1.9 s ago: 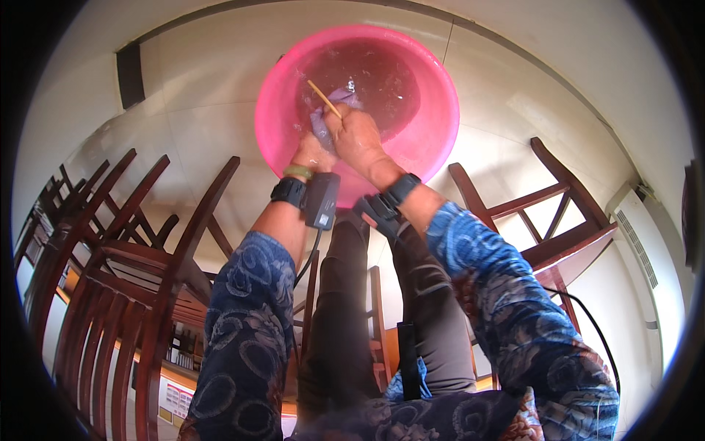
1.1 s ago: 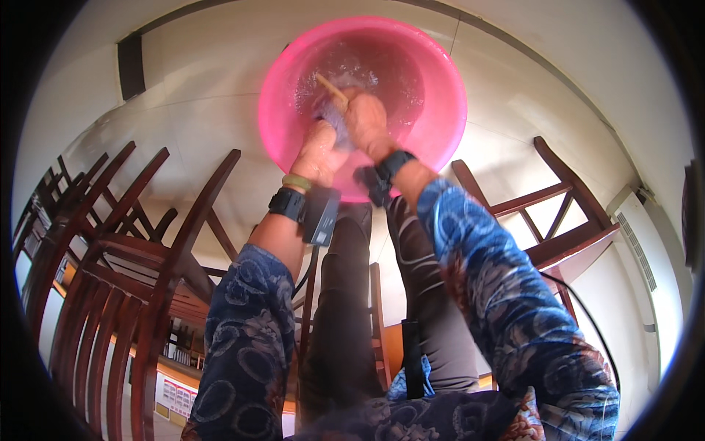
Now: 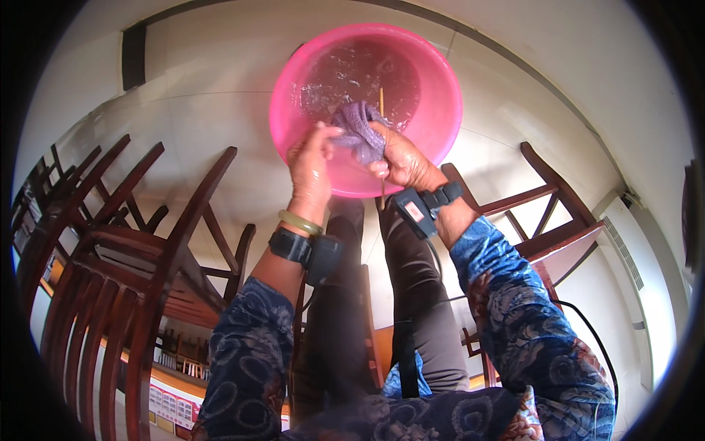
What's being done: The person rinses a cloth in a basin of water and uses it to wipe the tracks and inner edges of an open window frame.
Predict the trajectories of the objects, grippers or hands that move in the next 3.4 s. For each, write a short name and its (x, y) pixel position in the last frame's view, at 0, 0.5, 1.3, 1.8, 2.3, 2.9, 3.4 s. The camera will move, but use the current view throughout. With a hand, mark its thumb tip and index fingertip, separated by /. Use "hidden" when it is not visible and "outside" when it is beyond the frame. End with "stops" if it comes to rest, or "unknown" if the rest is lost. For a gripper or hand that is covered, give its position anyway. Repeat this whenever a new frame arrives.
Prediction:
purple cloth: (359, 129) (356, 139) (356, 156) (367, 135) (346, 125) (358, 152) (369, 175)
thin wooden stick: (381, 112) (370, 115) (389, 223) (381, 108) (323, 117) (375, 140) (377, 140)
left hand: (332, 127)/(338, 124) (349, 97)/(356, 96) (346, 103)/(361, 112) (351, 100)/(354, 92) (335, 115)/(346, 109) (372, 155)/(403, 158) (372, 160)/(378, 170)
right hand: (367, 117)/(356, 130) (352, 138)/(357, 146) (370, 130)/(344, 171) (365, 110)/(347, 123) (338, 129)/(341, 124) (341, 234)/(345, 230) (385, 161)/(397, 151)

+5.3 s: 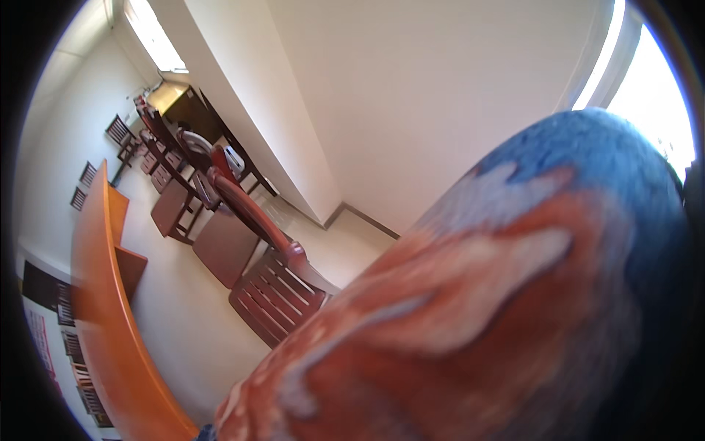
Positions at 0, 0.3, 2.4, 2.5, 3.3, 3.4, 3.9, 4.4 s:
purple cloth: hidden hidden (547, 274) (550, 270) (490, 209) (503, 191) (525, 205) (602, 237)
thin wooden stick: hidden hidden (606, 263) (603, 262) (610, 287) (610, 295) (614, 308) (616, 313)
left hand: (548, 358)/(556, 345) (548, 362)/(559, 350) (554, 252)/(558, 262) (554, 249)/(563, 262) (504, 217)/(505, 207) (524, 214)/(523, 196) (539, 236)/(537, 232) (587, 211)/(598, 222)
right hand: (570, 315)/(563, 309) (572, 355)/(567, 345) (592, 258)/(584, 245) (594, 252)/(588, 241) (608, 274)/(602, 270) (608, 282)/(603, 278) (605, 301)/(600, 298) (607, 306)/(603, 301)

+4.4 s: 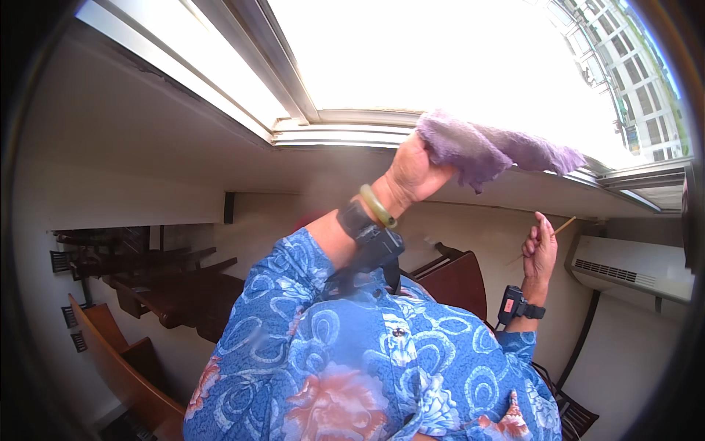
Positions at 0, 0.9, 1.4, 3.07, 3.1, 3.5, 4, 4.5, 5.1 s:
purple cloth: (483, 150) (297, 223) (355, 234) (496, 167) (493, 166) (311, 137) (484, 181) (578, 229) (553, 238)
thin wooden stick: (560, 228) (421, 202) hidden hidden hidden (390, 123) (557, 193) (627, 243) (615, 237)
left hand: (444, 120)/(470, 128) (303, 226)/(305, 188) (386, 294)/(397, 277) (279, 263)/(282, 251) (279, 263)/(282, 251) (288, 263)/(288, 252) (279, 260)/(281, 248) (298, 243)/(301, 232) (296, 248)/(298, 238)
right hand: (544, 219)/(538, 213) (432, 208)/(430, 209) (405, 230)/(394, 219) (502, 150)/(505, 151) (498, 149)/(502, 151) (353, 175)/(340, 151) (500, 160)/(503, 161) (604, 212)/(603, 212) (583, 213)/(584, 215)

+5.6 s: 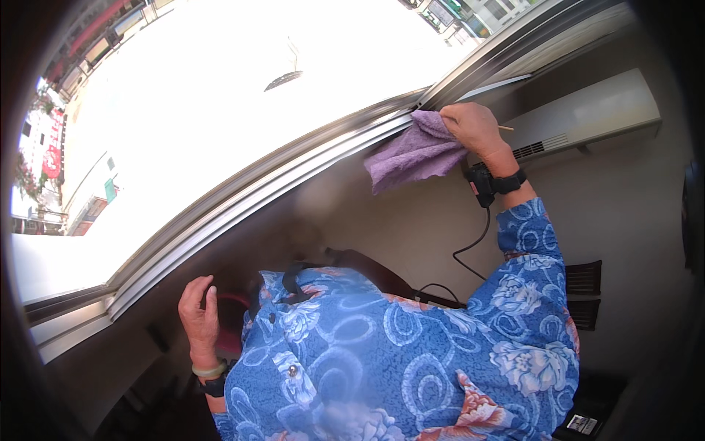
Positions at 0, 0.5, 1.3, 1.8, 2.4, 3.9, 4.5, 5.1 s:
purple cloth: (416, 152) (430, 130) (419, 140) (390, 161) (418, 140) (329, 153) (340, 149) (337, 161)
thin wooden stick: (503, 128) (501, 119) (488, 100) (436, 121) (491, 115) (391, 94) (410, 102) (392, 97)
left hand: (211, 290)/(209, 280) (217, 290)/(215, 281) (217, 296)/(214, 287) (215, 287)/(213, 278) (216, 280)/(214, 271) (286, 171)/(293, 160) (277, 175)/(279, 173) (284, 185)/(284, 180)
right hand: (445, 117)/(445, 119) (447, 115)/(446, 114) (437, 107)/(439, 109) (396, 141)/(397, 140) (433, 114)/(435, 114) (332, 132)/(329, 126) (349, 124)/(347, 120) (345, 135)/(353, 134)

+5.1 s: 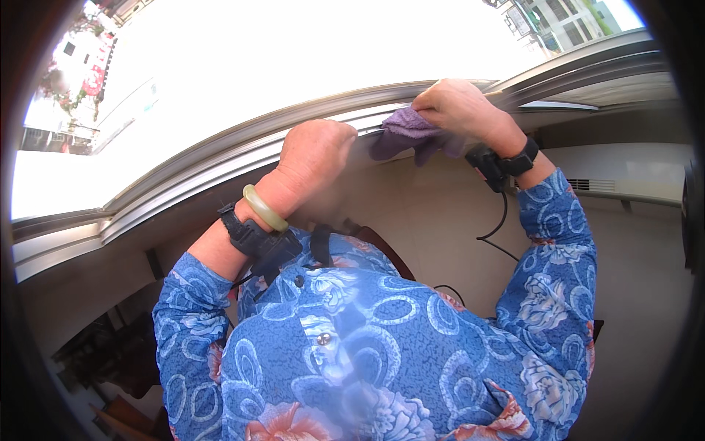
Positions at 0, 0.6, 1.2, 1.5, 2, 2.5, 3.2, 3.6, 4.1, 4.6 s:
purple cloth: (410, 133) (389, 119) (418, 190) (415, 216) (417, 213) (391, 192) (440, 171) (482, 144) (488, 126) (472, 126)
thin wooden stick: (485, 87) (468, 76) hidden hidden hidden (430, 197) hidden hidden (549, 125) (546, 122)
left hand: (347, 142)/(347, 138) (339, 122)/(341, 118) (332, 205)/(328, 202) (376, 178)/(376, 180) (388, 208)/(401, 207) (417, 160)/(426, 159) (424, 231)/(449, 216) (400, 185)/(428, 168) (319, 175)/(335, 155) (299, 167)/(313, 148)
right hand: (426, 109)/(433, 111) (398, 97)/(392, 93) (437, 180)/(429, 181) (430, 200)/(417, 204) (437, 216)/(419, 209) (437, 211)/(428, 205) (439, 186)/(426, 170) (503, 133)/(499, 119) (499, 108)/(498, 110) (486, 110)/(491, 113)

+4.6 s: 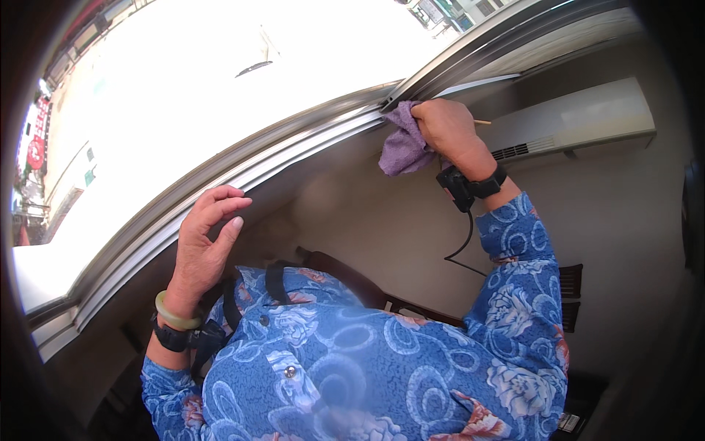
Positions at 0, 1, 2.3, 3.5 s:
purple cloth: (404, 141) (414, 126) (345, 150) (293, 228)
left hand: (238, 224)/(248, 202) (269, 219)/(281, 206) (238, 217)/(248, 207) (277, 267)/(268, 223)
right hand: (417, 123)/(422, 124) (419, 118)/(422, 120) (351, 135)/(344, 132) (286, 217)/(272, 216)

